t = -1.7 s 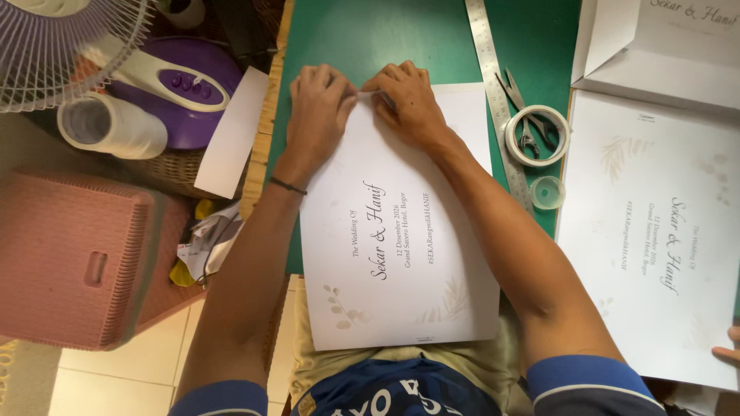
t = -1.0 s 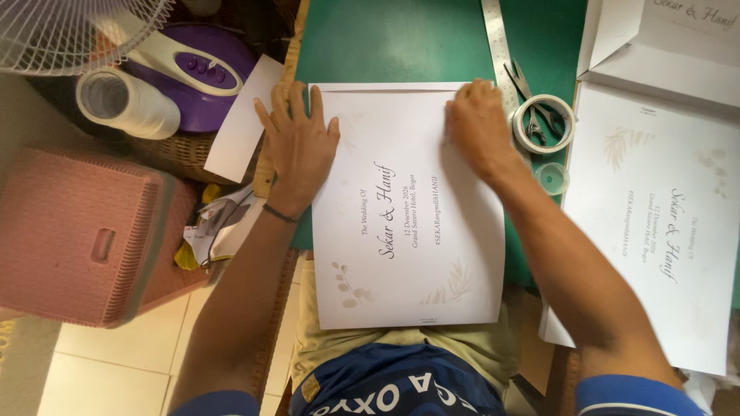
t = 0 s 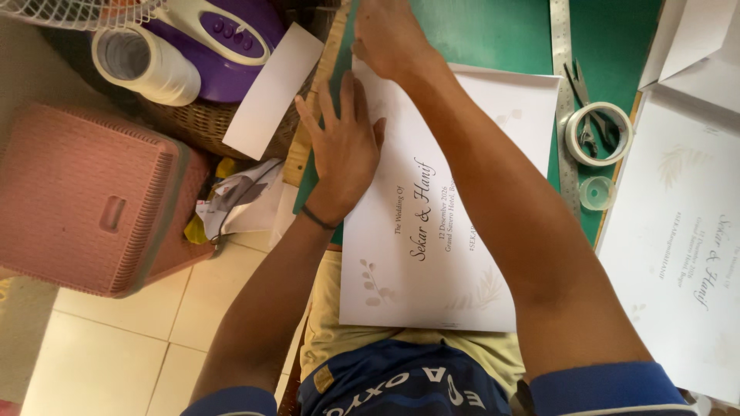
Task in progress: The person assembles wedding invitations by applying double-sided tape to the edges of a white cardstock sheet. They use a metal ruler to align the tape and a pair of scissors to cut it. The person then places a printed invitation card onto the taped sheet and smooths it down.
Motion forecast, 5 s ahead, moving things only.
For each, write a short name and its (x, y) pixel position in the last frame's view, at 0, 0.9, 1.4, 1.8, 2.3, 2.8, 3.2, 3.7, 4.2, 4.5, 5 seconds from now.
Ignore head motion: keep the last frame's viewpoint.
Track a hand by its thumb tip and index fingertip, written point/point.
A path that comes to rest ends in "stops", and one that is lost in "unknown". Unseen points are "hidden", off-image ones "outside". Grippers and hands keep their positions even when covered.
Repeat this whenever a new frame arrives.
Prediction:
printed white wedding card sleeve: (442, 199) (444, 196) (425, 206) (446, 215) (427, 204) (433, 199) (442, 123) (416, 137) (420, 136) (422, 133) (420, 142)
metal ruler: (565, 121) (565, 121) (565, 121) (565, 121) (565, 121) (565, 144) (513, 130) (487, 151) (494, 152) (499, 152) (497, 159)
left hand: (379, 121)/(351, 82) (379, 124)/(346, 84) (376, 119)/(347, 86) (398, 114)/(383, 70) (382, 113)/(349, 67) (418, 307)/(467, 280) (424, 272)/(413, 183) (460, 65)/(451, 9) (461, 63)/(455, 10) (465, 60)/(460, 3) (467, 57)/(442, 71)
right hand: (358, 50)/(366, 47) (666, 243)/(669, 244) (719, 265)/outside (418, 91)/(428, 78) (461, 135)/(500, 108) (545, 290)/(565, 245) (481, 299)/(492, 245) (438, 284)/(457, 253) (442, 285)/(463, 248) (441, 284)/(463, 241) (441, 282)/(471, 235)

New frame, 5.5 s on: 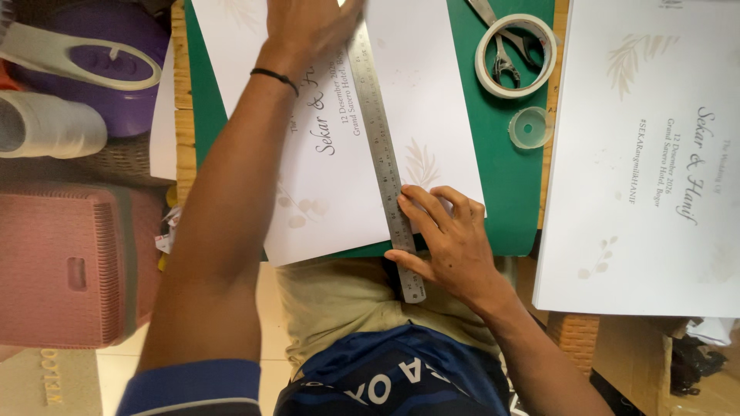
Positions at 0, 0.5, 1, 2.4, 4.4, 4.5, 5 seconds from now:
printed white wedding card sleeve: (341, 98) (334, 98) (340, 96) (346, 102) (340, 110) (324, 105) (356, 100)
metal ruler: (375, 121) (369, 123) (366, 113) (381, 111) (377, 116) (377, 112) (364, 158)
left hand: outside/(348, 26) (370, 132)/outside (377, 134)/outside (380, 135)/outside (381, 135)/outside (379, 131)/outside (353, 72)/(310, 5)
right hand: (387, 254)/(405, 201) (430, 239)/(452, 188) (492, 239)/(492, 198) (402, 249)/(413, 202) outside (461, 114)/(414, 83) (419, 313)/(415, 254)

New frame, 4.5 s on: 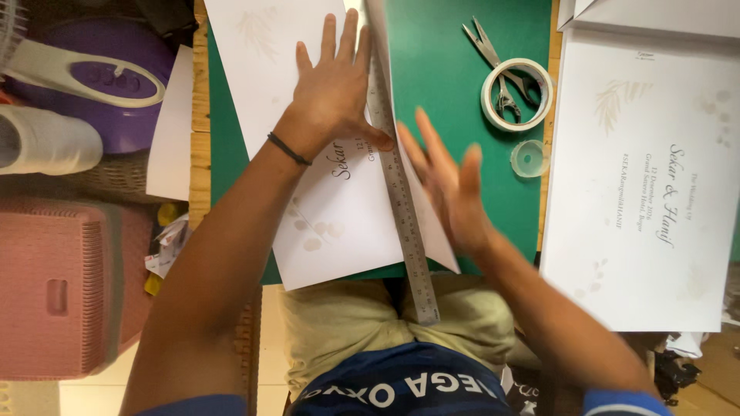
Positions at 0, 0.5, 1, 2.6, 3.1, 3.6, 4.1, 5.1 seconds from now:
printed white wedding card sleeve: (335, 133) (365, 131) (368, 129) (323, 131) (313, 140) (375, 202) (365, 169) (333, 132)
metal ruler: (390, 144) (383, 182) (484, 278) (381, 152) (407, 165) (458, 148) (458, 148) (392, 147)
round clear plastic cap: (530, 158) (530, 158) (530, 158) (384, 32) (552, 128) stops
left hand: (382, 159)/(358, 31) (367, 106)/(327, 41) (379, 124)/(350, 54) (400, 208)/(361, 81) (427, 209)/(397, 97) (524, 364)/(559, 287) outside (371, 39)/outside
right hand: (475, 153)/(420, 118) (421, 335)/(414, 277) (474, 261)/(470, 239) (392, 40)/(390, 24) (465, 263)/(475, 232) (530, 264)/(487, 229) (443, 275)/(445, 224) (411, 274)/(415, 244)

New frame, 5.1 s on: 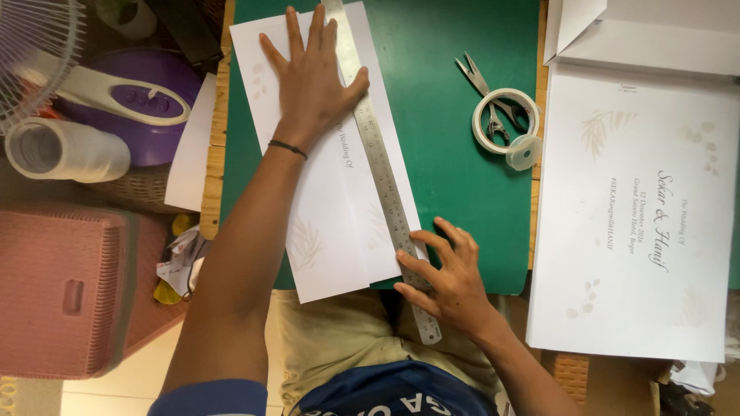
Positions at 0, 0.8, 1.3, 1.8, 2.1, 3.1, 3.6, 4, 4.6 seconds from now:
printed white wedding card sleeve: (330, 156) (329, 154) (325, 152) (321, 149) (325, 155) (331, 152) (335, 152) (333, 149) (318, 143)
metal ruler: (379, 168) (375, 163) (375, 165) (378, 163) (379, 167) (386, 168) (389, 168) (420, 145) (385, 153)
right hand: (397, 287)/(400, 258) (389, 297)/(396, 251) (389, 285)/(409, 231) (389, 283)/(406, 237) (397, 291)/(412, 241) (381, 26)/(364, 25) (417, 322)/(404, 300) (459, 280)/(459, 243) (495, 161)/(508, 118)

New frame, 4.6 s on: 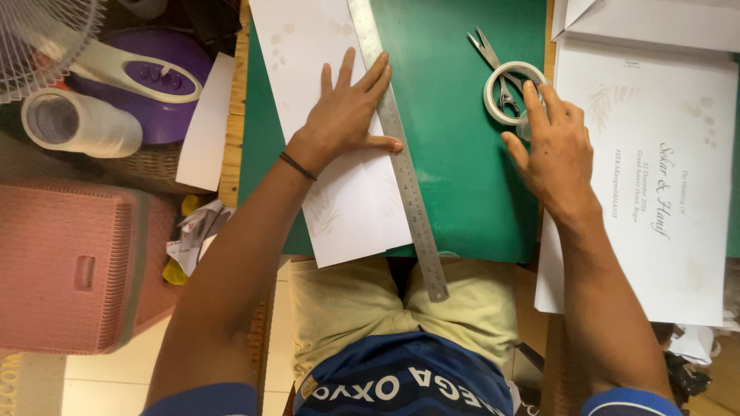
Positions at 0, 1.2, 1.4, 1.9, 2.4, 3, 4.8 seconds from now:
printed white wedding card sleeve: (330, 121) (335, 131) (333, 133) (338, 131) (386, 159) (664, 202) hidden
printed white wedding cardstock sheet: (639, 185) (639, 185) (639, 185) (639, 185) (639, 185) (639, 185) (710, 249)
metal ruler: (394, 133) (393, 162) (395, 162) (444, 147) stops
round clear plastic cap: (527, 126) (437, 206) (423, 218) (515, 147) stops
left hand: (401, 160)/(387, 68) (401, 201)/(369, 93) (402, 202)/(374, 94) (419, 241)/(400, 152) (424, 301)/(428, 259) (370, 388)/(404, 347) (425, 293)/(433, 253)

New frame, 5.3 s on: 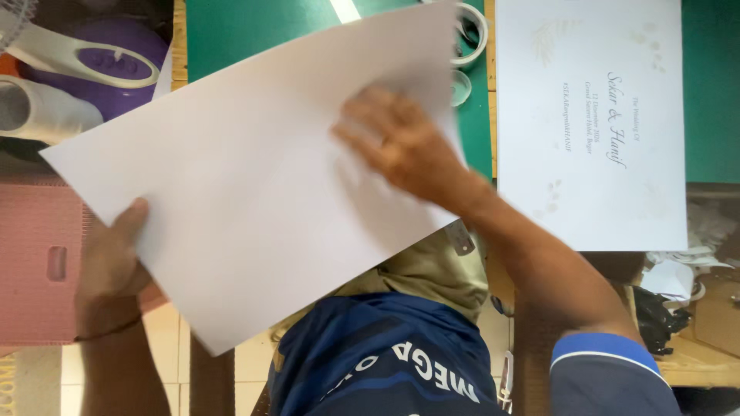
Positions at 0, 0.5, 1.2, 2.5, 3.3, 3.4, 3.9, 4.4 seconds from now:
printed white wedding cardstock sheet: (266, 179) (233, 200) (228, 173) (240, 175) (240, 172) stops
roll of double-sided tape: (462, 34) (408, 36) (413, 187) (419, 235) (424, 238) stops
left hand: (146, 201)/(150, 175) (104, 207)/(108, 214) (97, 180)/(99, 182) (311, 27)/(310, 31) (313, 24)/(311, 28) (313, 27)/(310, 31) (311, 24)/(295, 33) (310, 18)/(293, 27)
right hand: (369, 141)/(339, 123) (406, 77)/(414, 77) (419, 227)/(409, 207) (422, 233)/(419, 217) (423, 225)/(418, 216) stops

